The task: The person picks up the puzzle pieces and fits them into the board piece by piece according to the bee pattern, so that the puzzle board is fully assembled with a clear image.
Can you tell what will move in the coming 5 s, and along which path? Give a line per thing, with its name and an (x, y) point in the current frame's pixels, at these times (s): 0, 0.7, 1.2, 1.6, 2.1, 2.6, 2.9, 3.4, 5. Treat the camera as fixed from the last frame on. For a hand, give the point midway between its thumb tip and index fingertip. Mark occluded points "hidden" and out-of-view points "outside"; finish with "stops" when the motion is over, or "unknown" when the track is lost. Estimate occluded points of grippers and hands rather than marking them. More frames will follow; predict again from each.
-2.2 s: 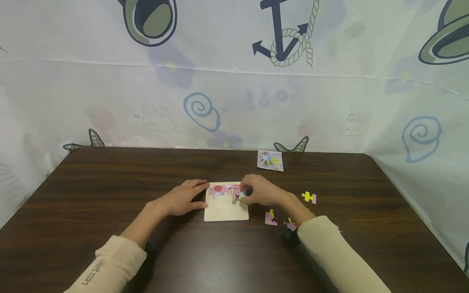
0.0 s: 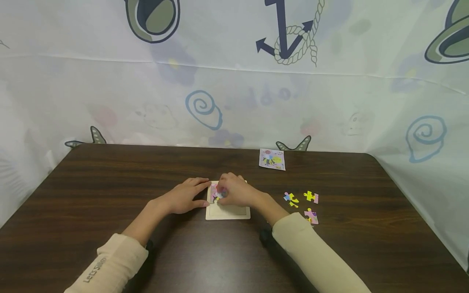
right hand: (212, 199) (213, 200) (213, 200) (214, 200) (214, 198) (219, 193) (225, 191) (240, 190) (287, 197)

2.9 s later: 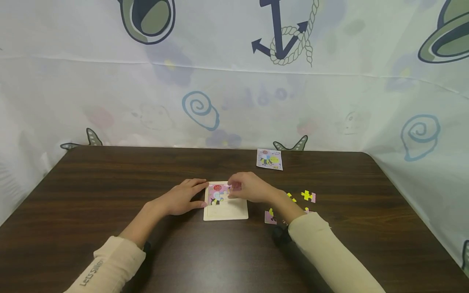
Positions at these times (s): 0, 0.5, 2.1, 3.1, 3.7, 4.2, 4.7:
right hand: (223, 192) (237, 190) (284, 197) stops

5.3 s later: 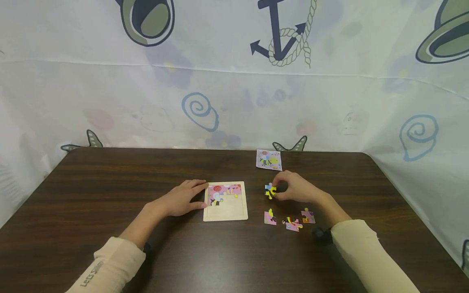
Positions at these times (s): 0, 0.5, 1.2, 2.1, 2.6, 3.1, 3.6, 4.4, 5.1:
blue, yellow and black striped puzzle piece: (270, 190) (251, 193) (229, 198) (225, 202) stops
right hand: (268, 192) (249, 194) (228, 198) (223, 201) (223, 203) (223, 201) (221, 201) (222, 200) (230, 197)

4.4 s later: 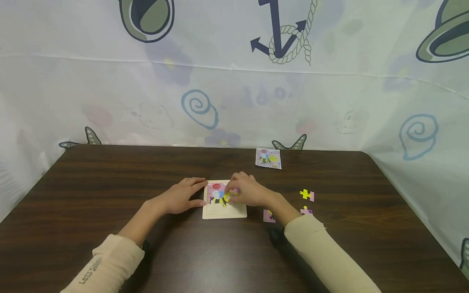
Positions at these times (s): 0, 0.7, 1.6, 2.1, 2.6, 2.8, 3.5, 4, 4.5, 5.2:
yellow and pink bee-face puzzle piece: (307, 195) (307, 195) (307, 195) (307, 195) (307, 194) (308, 194) (307, 194) (307, 194) (307, 194) (291, 184)
right hand: (221, 198) (229, 195) (266, 189) (293, 189) (305, 194) (305, 196) (306, 197) (305, 197) (305, 196) (290, 187)

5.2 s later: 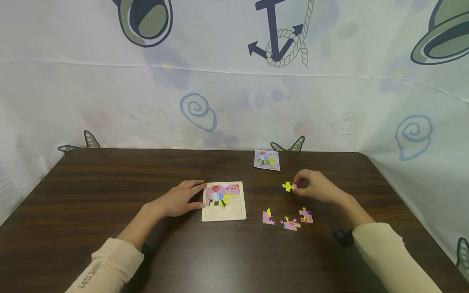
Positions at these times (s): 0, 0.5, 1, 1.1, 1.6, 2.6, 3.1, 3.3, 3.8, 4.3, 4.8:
yellow and pink bee-face puzzle piece: (289, 186) (268, 186) (247, 191) (242, 194) (234, 198) stops
right hand: (288, 189) (266, 187) (245, 192) (241, 194) (232, 198) stops

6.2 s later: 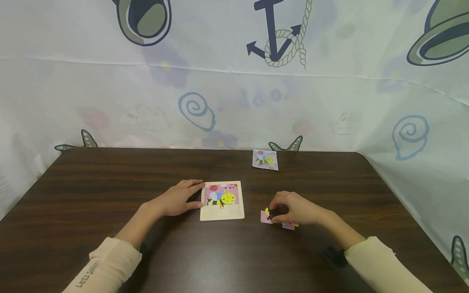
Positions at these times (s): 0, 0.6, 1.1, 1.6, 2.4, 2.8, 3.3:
pink corner puzzle piece with yellow tab: (266, 216) (266, 216) (266, 217) (266, 217) (266, 216) (262, 212) (249, 209)
right hand: (265, 217) (264, 220) (265, 220) (264, 220) (264, 219) (261, 214) (248, 211)

